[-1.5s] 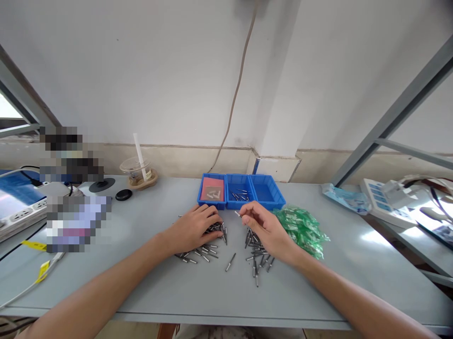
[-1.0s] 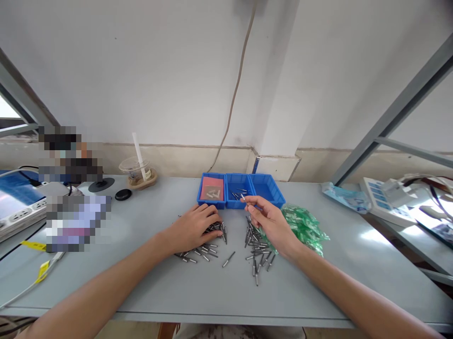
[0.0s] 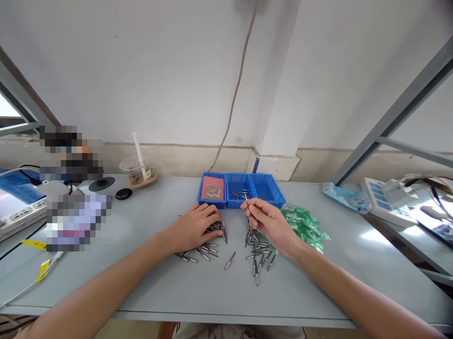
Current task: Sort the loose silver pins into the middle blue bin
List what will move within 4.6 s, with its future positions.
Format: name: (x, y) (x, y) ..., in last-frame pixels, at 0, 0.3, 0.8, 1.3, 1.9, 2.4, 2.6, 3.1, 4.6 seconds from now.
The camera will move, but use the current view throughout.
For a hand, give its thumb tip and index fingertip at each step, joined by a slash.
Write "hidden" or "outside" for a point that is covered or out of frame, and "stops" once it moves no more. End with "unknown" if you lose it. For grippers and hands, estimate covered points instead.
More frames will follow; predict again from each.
pile of silver pins: (205, 241) (205, 241) (205, 241) (205, 241) (205, 241) (208, 238) (207, 240) (214, 239) (214, 228)
pile of silver pins: (258, 249) (258, 249) (258, 249) (258, 249) (258, 249) (260, 249) (260, 249) (258, 243) (248, 231)
left hand: (222, 233)/(222, 225) (222, 233)/(222, 225) (222, 233)/(222, 225) (222, 232)/(222, 225) (223, 232)/(223, 225) (215, 256)/(222, 223) (206, 274)/(215, 222) (228, 272)/(234, 229) (225, 233)/(225, 228)
right hand: (249, 204)/(243, 208) (245, 208)/(249, 209) (252, 200)/(252, 213) (248, 203)/(252, 212) (236, 226)/(237, 221) (250, 274)/(241, 224) (261, 273)/(251, 225) (258, 263)/(252, 222) (244, 207)/(238, 212)

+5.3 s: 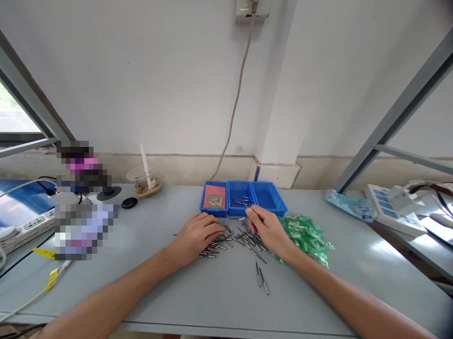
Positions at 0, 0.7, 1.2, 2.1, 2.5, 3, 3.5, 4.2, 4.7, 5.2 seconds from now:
silver pin: (247, 210) (239, 214) (245, 208) (256, 197) (238, 213) (241, 210) (240, 208) (232, 221) hidden hidden
left hand: (222, 231)/(225, 231) (218, 225)/(224, 222) (216, 223)/(225, 220) (210, 220)/(226, 214) (214, 220)/(224, 213) (216, 221)/(222, 219) stops
right hand: (248, 209)/(254, 226) (243, 215)/(249, 220) (250, 207)/(245, 211) (259, 201)/(257, 198) (242, 215)/(241, 216) (243, 216)/(240, 220) (241, 216)/(245, 225) (237, 223)/(234, 221) (228, 249)/(217, 243) (235, 227)/(235, 226)

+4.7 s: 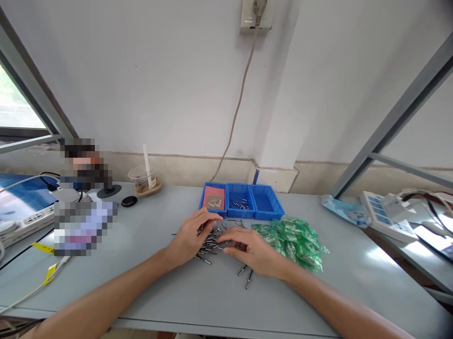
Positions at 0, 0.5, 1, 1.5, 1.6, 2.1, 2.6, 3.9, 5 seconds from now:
silver pin: hidden (231, 226) (237, 220) (236, 219) (236, 219) (235, 218) (236, 221) (241, 215) (247, 213)
right hand: (225, 249)/(215, 243) (233, 228)/(233, 227) (242, 219)/(246, 222) (240, 218)/(244, 220) (240, 219)/(244, 220) (242, 217)/(238, 214) (238, 222)/(237, 221) (248, 213)/(240, 217) (253, 209)/(245, 212)

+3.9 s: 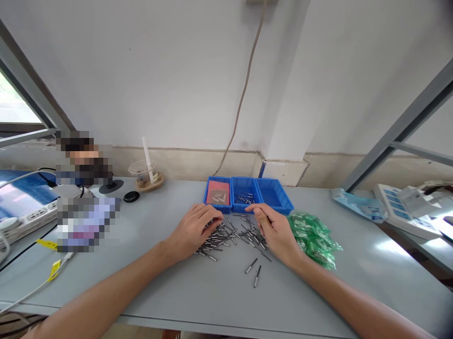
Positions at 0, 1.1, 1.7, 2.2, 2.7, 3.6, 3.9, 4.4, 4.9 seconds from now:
left hand: (219, 221)/(222, 222) (217, 217)/(220, 218) (216, 217)/(220, 218) (215, 216)/(220, 215) (216, 217)/(220, 215) (218, 218)/(216, 213) (218, 218)/(216, 211) (218, 218)/(217, 215) (219, 220)/(216, 220)

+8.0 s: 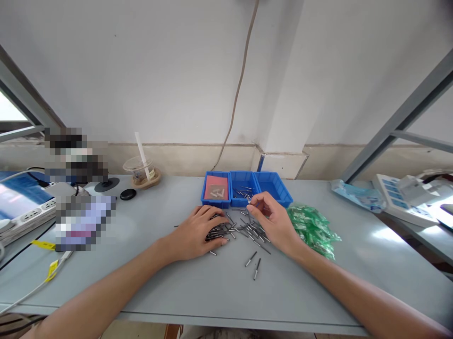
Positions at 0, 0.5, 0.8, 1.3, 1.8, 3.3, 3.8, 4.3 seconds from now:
left hand: (227, 241)/(232, 224) (226, 236)/(229, 224) (226, 235)/(228, 225) (225, 234)/(227, 225) (224, 231)/(226, 226) stops

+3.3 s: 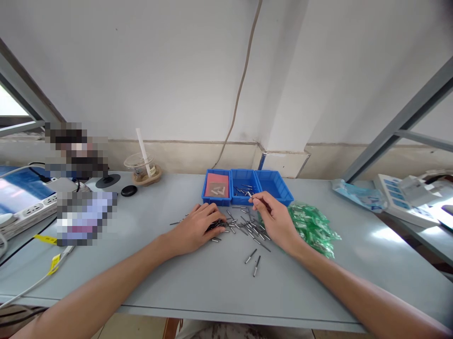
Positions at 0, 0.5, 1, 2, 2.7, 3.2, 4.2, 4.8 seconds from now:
right hand: (256, 199)/(252, 204) (257, 198)/(255, 201) (253, 200)/(254, 204) (251, 201)/(246, 207) (247, 205)/(251, 206) (258, 191)/(255, 198) (240, 223)/(237, 227) (242, 219)/(241, 224)

